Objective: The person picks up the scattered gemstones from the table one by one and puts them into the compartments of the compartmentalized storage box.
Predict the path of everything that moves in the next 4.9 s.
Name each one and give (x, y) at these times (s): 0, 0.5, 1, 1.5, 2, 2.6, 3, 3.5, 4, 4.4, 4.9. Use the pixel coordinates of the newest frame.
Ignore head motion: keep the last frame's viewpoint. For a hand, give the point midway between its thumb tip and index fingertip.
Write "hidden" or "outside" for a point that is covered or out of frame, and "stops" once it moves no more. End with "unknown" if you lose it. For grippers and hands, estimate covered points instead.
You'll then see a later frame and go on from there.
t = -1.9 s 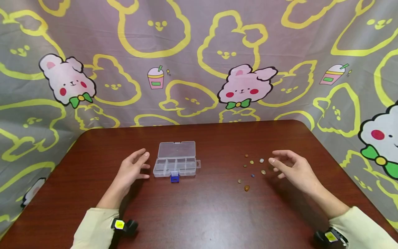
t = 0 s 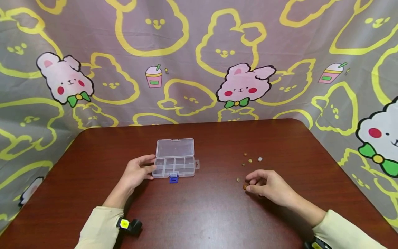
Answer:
amber gemstone: (245, 187) (245, 187) (244, 187) (244, 188) (243, 188) (243, 185) (238, 181) (231, 175) (219, 169) (212, 165) (197, 163)
right hand: (246, 185) (245, 187) (245, 189) (244, 189) (244, 190) (243, 186) (238, 183) (231, 177) (220, 171) (212, 167) (197, 164)

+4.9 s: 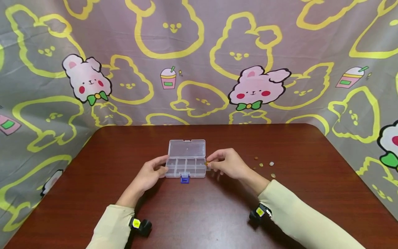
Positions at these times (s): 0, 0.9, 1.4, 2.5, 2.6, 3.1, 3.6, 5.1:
amber gemstone: (207, 164) (186, 161) (181, 161) (170, 163) stops
right hand: (208, 165) (188, 162) (180, 161) (173, 161) (174, 161) (186, 162) (209, 162) (249, 185)

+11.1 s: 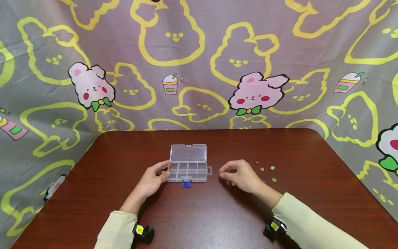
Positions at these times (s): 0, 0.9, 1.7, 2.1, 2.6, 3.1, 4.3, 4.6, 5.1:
small gray-green gemstone: (220, 174) (201, 164) (188, 164) (184, 163) hidden hidden hidden hidden hidden
right hand: (221, 176) (201, 166) (187, 166) (184, 165) (184, 164) (192, 164) (232, 173) (240, 177) (255, 180)

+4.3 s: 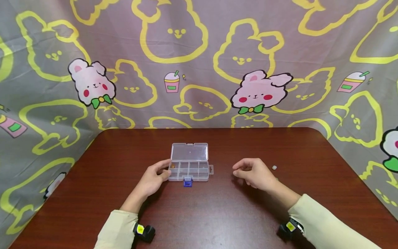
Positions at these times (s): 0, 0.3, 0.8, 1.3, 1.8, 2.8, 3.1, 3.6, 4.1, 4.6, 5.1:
oval beige gemstone: (276, 180) (276, 180) (276, 180) (276, 180) (276, 180) (275, 179) (275, 180) (274, 178) (266, 175) (256, 174) (248, 174)
right hand: (234, 173) (242, 176) (257, 180) (270, 178) (273, 180) (275, 181) (276, 181) (275, 179) (265, 177) (256, 177) (248, 177)

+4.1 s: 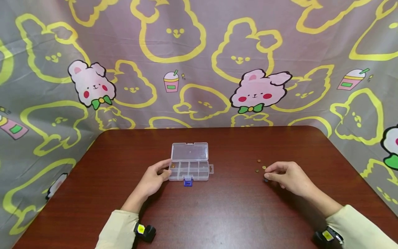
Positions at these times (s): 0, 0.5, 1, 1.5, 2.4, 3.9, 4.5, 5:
oval beige gemstone: (266, 174) (256, 173) (248, 173) (237, 171) (215, 164) (194, 160) (194, 167) (194, 167)
right hand: (265, 176) (256, 176) (248, 176) (236, 174) (214, 166) (194, 162) (194, 162) (203, 162)

